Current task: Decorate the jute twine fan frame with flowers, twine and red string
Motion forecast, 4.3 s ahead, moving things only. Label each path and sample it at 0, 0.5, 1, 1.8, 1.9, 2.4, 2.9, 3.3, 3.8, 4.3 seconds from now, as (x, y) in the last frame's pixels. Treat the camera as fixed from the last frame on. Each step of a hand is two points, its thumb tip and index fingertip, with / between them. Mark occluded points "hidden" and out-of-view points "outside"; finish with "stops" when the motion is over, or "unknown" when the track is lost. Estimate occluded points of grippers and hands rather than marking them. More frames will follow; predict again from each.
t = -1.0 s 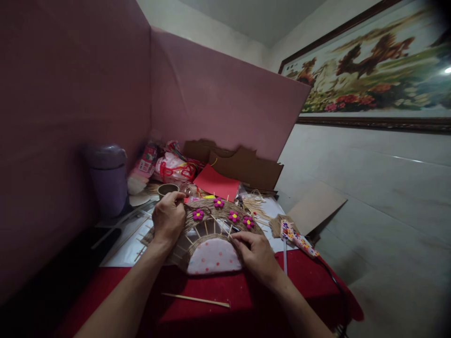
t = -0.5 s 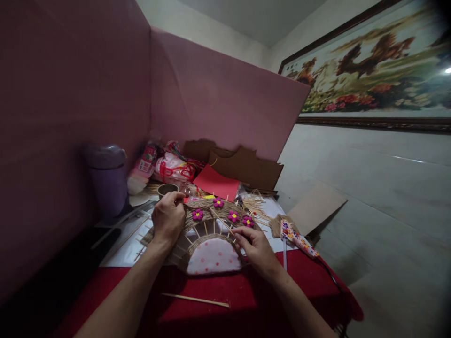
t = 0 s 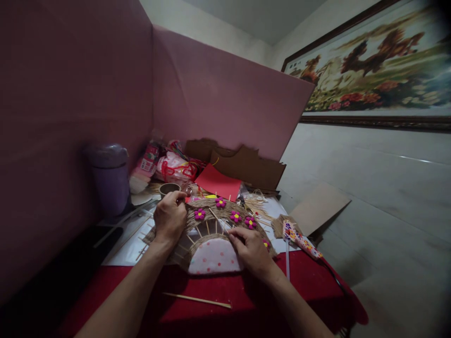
thin bamboo stick: (219, 222) (228, 219) (218, 217) (217, 218) (218, 216) (218, 218) (220, 215) (221, 217) (217, 219) (212, 207)
right hand: (232, 235)/(225, 238) (237, 227)/(232, 231) (230, 228)/(228, 232) (228, 227)/(224, 232) (229, 225)/(226, 230) (230, 225)/(224, 229) (230, 222)/(225, 226) (231, 224)/(226, 228) (227, 226)/(221, 230) (224, 211)/(221, 213)

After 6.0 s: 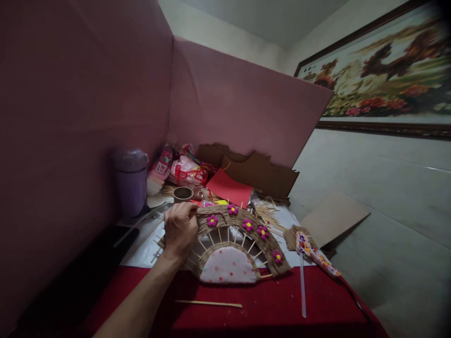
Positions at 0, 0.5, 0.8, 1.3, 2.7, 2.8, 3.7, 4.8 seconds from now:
long bamboo skewer: (209, 303) (209, 303) (208, 296) (239, 197) (224, 201) (224, 200) (227, 198) (243, 195)

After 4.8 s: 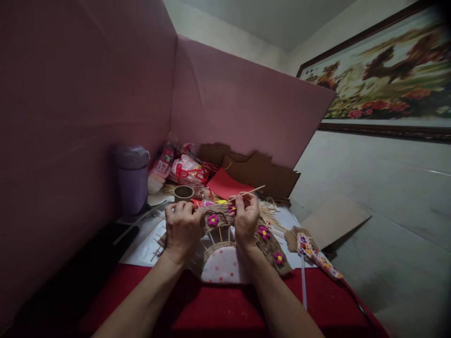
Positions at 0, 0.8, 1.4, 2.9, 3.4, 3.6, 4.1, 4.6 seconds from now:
long bamboo skewer: (245, 194) (229, 205) (227, 207) (227, 207) (227, 207) (227, 207) (226, 207) (219, 209)
left hand: (202, 213)/(205, 214) (200, 213)/(204, 214) (200, 214)/(204, 215) (205, 215)/(208, 217) (204, 215)/(208, 218) (204, 214)/(208, 218) (200, 215)/(208, 208) (194, 210)/(198, 205)
right hand: (240, 194)/(240, 197) (231, 211)/(227, 209) (232, 212)/(226, 211) (238, 212)/(231, 213) (238, 212)/(232, 213) (237, 210)/(234, 210) (235, 210)/(231, 210) (229, 214)/(221, 211)

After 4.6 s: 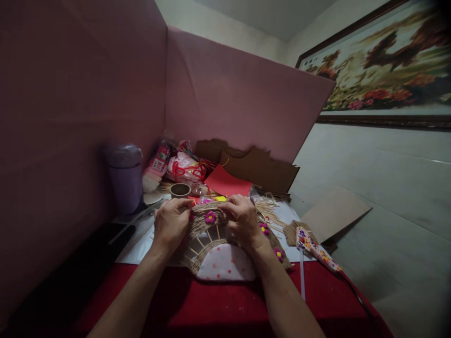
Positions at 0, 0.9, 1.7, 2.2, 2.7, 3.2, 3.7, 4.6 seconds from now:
long bamboo skewer: (215, 206) (214, 207) (214, 208) (215, 207) (215, 207) (220, 201) (190, 202) (191, 205)
right hand: (225, 211)/(217, 208) (223, 212)/(216, 209) (223, 213)/(215, 209) (224, 211)/(218, 210) (226, 210)/(221, 212) (222, 201)/(224, 207) (193, 210)/(190, 208) (197, 209)/(193, 210)

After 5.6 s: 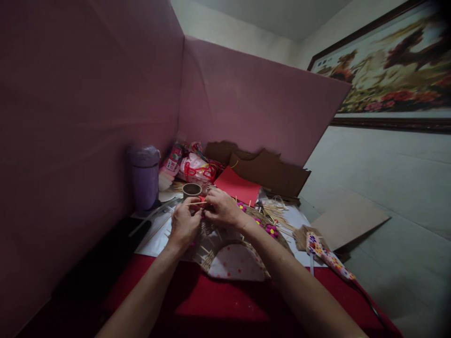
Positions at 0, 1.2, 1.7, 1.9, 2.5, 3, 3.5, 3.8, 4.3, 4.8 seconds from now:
long bamboo skewer: (202, 203) (203, 206) (213, 203) (218, 204) (225, 199) (216, 205) (220, 214) (218, 216) (223, 210) (252, 201)
right hand: (205, 210)/(205, 210) (209, 209)/(207, 210) (217, 206)/(213, 210) (218, 207)/(215, 209) (221, 204)/(217, 202) (221, 211)/(215, 208) (222, 210)/(213, 206) (220, 215)/(214, 213) (226, 205)/(220, 203) (259, 198)/(243, 201)

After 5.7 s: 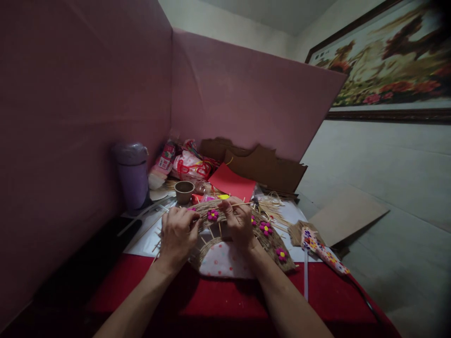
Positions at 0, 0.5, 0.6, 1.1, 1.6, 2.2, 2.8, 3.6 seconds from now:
long bamboo skewer: (236, 204) (235, 201) (237, 200) (240, 191) (232, 206) (231, 186) (221, 175) (216, 178)
left hand: (200, 219)/(199, 218) (200, 218)/(199, 220) (200, 218)/(199, 220) (201, 219)/(208, 210) (203, 220)/(204, 220) (200, 224)/(206, 218) stops
right hand: (224, 201)/(219, 210) (222, 200)/(217, 206) (226, 198)/(220, 203) (234, 194)/(235, 184) (234, 204)/(226, 196) (222, 187)/(218, 200) (209, 185)/(210, 196) (205, 179)/(210, 192)

